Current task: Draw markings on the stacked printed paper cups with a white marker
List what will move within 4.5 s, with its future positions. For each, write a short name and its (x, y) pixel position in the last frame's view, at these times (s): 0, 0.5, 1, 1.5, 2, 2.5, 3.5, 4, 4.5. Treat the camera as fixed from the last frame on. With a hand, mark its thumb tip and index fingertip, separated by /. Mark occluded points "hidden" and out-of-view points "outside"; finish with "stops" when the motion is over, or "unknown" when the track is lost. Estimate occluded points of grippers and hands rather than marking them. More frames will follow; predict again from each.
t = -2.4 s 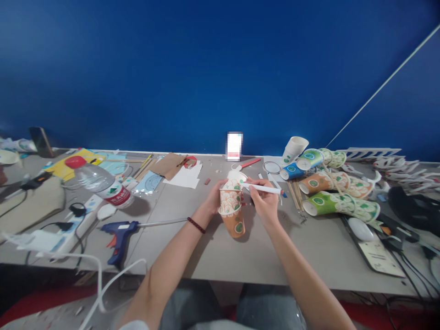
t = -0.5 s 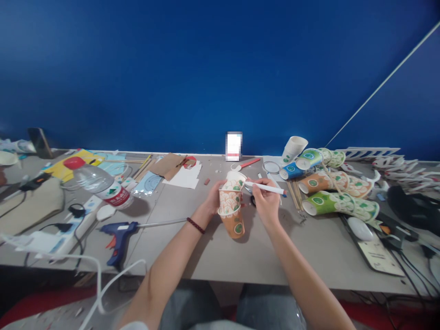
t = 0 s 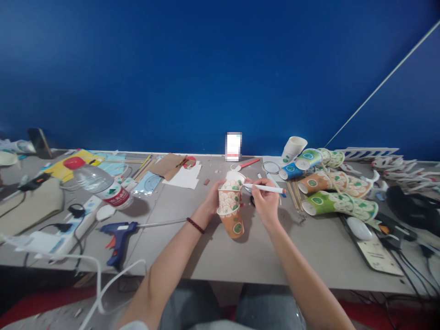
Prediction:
stack of orange printed paper cups: (230, 206) (230, 206) (240, 209) (238, 208) stops

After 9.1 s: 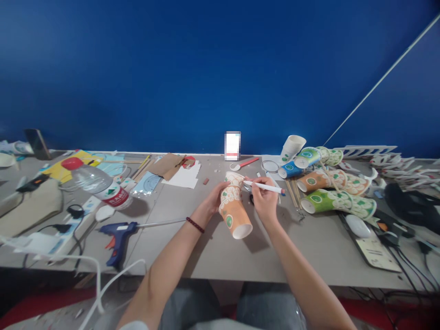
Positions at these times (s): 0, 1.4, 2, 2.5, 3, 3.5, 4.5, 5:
stack of orange printed paper cups: (234, 206) (226, 200) (229, 204) (228, 204) stops

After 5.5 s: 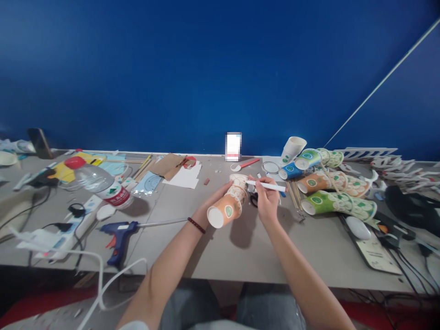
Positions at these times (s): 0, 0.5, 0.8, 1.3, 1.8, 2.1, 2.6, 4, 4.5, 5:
right hand: (257, 181)/(258, 182) (255, 182)/(255, 182) (253, 182)/(253, 182) (250, 183)/(248, 184) (250, 183)/(248, 184) (251, 182)/(249, 183) (253, 181)/(251, 183) stops

